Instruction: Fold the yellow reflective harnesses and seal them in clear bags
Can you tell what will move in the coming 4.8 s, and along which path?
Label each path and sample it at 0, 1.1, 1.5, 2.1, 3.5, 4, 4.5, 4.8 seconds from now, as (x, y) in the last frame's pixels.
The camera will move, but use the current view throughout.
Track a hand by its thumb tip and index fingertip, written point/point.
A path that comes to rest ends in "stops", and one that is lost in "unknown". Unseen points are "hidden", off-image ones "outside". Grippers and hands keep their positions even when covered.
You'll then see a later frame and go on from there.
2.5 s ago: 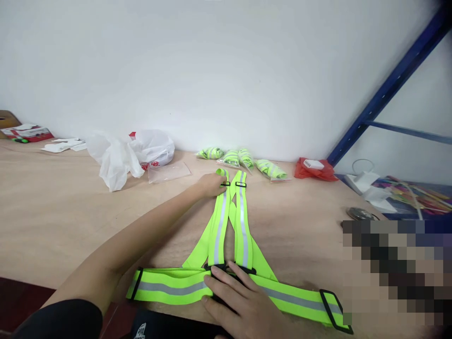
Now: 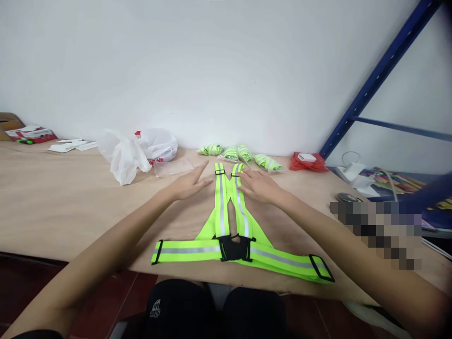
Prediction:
yellow reflective harness: (234, 221) (233, 235) (240, 232) (241, 226) (240, 227) (232, 226) (232, 236) (234, 232)
left hand: (213, 178)/(208, 160) (170, 241)/(174, 213) (271, 250)/(271, 230) (270, 266)/(269, 256) (244, 265)/(253, 252) (213, 261)/(223, 249) (217, 260)/(226, 231) (213, 252)/(225, 243)
right hand: (239, 187)/(237, 174) (234, 284)/(222, 261) (235, 292)/(223, 261) (329, 284)/(316, 259) (300, 271)/(294, 261) (258, 258)/(248, 246) (245, 249)/(238, 236) (248, 254)/(241, 244)

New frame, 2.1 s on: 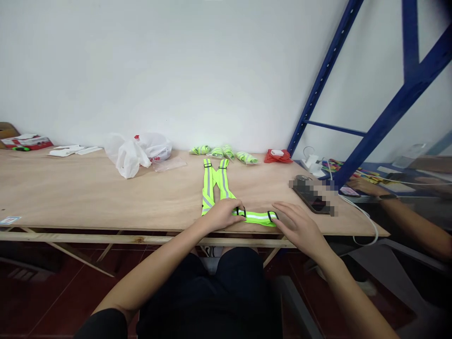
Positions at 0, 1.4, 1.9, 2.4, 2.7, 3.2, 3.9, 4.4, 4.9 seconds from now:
left hand: (244, 219)/(243, 213) (225, 217)/(232, 212) (204, 214)/(211, 208) (207, 214)/(212, 194) (204, 211)/(212, 206) (201, 216)/(210, 212) (228, 224)/(232, 209) (241, 234)/(240, 214) (228, 225)/(235, 215)
right hand: (275, 218)/(270, 207) (262, 218)/(260, 215) (235, 213)/(229, 207) (225, 203)/(220, 197) (228, 209)/(223, 204) (233, 215)/(225, 212) (235, 215)/(229, 212) (252, 228)/(249, 222) (259, 229)/(252, 224)

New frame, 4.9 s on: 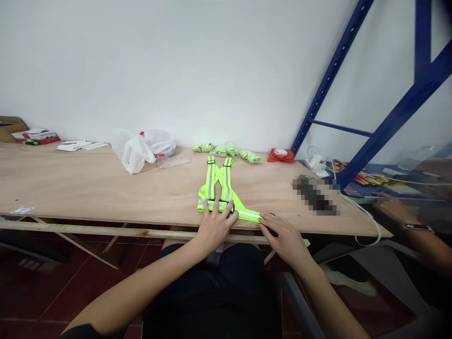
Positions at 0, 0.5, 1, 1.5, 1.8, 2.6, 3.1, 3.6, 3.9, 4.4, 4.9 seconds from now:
yellow reflective harness: (225, 194) (225, 194) (225, 193) (218, 186) (218, 186) (220, 186) (220, 189) (219, 188) (219, 189) (218, 200) (220, 201)
left hand: (231, 221)/(238, 212) (231, 230)/(238, 211) (234, 230)/(234, 206) (232, 231)/(229, 210) (232, 235)/(227, 209) (207, 208)/(213, 205) (211, 212)/(213, 208) (210, 207)/(210, 208) (210, 208)/(210, 209) (208, 222)/(211, 223) (208, 228)/(211, 220)
right hand: (262, 225)/(255, 220) (273, 219)/(267, 206) (269, 206)/(262, 194) (213, 199)/(208, 186) (205, 206)/(199, 195) (215, 207)/(209, 201) (225, 223)/(225, 205) (230, 206)/(228, 206) (231, 208)/(229, 207) (233, 227)/(225, 218) (238, 227)/(226, 218)

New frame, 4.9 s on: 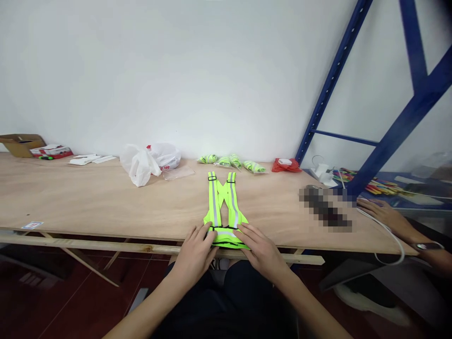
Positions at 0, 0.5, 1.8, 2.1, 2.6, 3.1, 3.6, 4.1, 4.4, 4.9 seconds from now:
left hand: (213, 244)/(216, 235) (213, 242)/(216, 236) (216, 212)/(214, 216) (219, 215)/(219, 217) (226, 244)/(224, 226) (227, 247)/(236, 225) (230, 248)/(235, 227) (230, 247)/(234, 227) stops
right hand: (244, 242)/(232, 233) (244, 242)/(232, 231) (238, 216)/(235, 215) (238, 218)/(236, 210) (235, 244)/(232, 220) (235, 246)/(232, 222) (225, 197)/(224, 201) (227, 195)/(223, 193) (227, 189)/(226, 187) (227, 185)/(229, 186)

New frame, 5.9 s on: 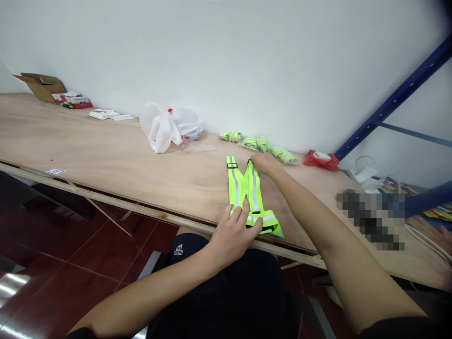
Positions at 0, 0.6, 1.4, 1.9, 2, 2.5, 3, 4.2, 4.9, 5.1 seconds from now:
yellow reflective harness: (249, 198) (249, 200) (250, 200) (249, 197) (249, 196) (248, 197) (253, 202) (253, 202) (256, 205) (258, 205)
left hand: (247, 229)/(259, 219) (248, 229)/(261, 219) (248, 232)/(261, 220) (248, 230)/(260, 220) (247, 230)/(260, 220) (246, 237)/(261, 220) (256, 236)/(264, 225) (257, 236)/(264, 223) (241, 238)/(248, 228) (235, 230)/(248, 226)
right hand: (254, 164)/(253, 163) (254, 175)/(255, 177) (256, 173)/(256, 172) (254, 165)/(254, 164) (254, 166)/(254, 165) (252, 169)/(254, 170) (258, 170)/(258, 169) (267, 174)/(260, 169) (269, 239)/(259, 222) (270, 239)/(258, 225)

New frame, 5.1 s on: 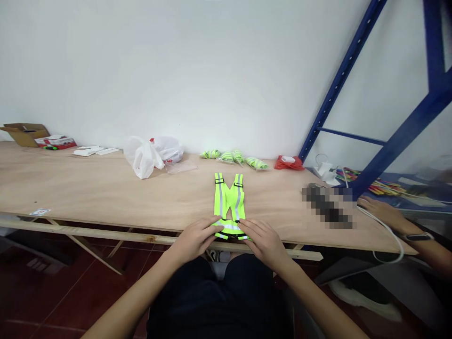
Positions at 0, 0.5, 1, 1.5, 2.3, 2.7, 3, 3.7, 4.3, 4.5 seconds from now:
yellow reflective harness: (230, 209) (231, 202) (232, 202) (231, 214) (231, 208) (230, 206) (228, 205) (229, 219) (232, 225) (232, 222)
left hand: (213, 234)/(224, 229) (224, 200)/(220, 209) (225, 198)/(224, 200) (229, 236)/(226, 219) (227, 210)/(222, 218) (224, 200)/(219, 205) (224, 202)/(222, 203) (226, 229)/(228, 216) (224, 243)/(230, 225) (228, 237)/(228, 223)
right hand: (245, 236)/(233, 226) (241, 210)/(235, 203) (240, 207)/(235, 199) (241, 224)/(236, 220) (239, 217)/(234, 211) (234, 203)/(236, 204) (234, 206)/(231, 196) (230, 237)/(227, 207) (240, 241)/(230, 221) (238, 235)/(233, 222)

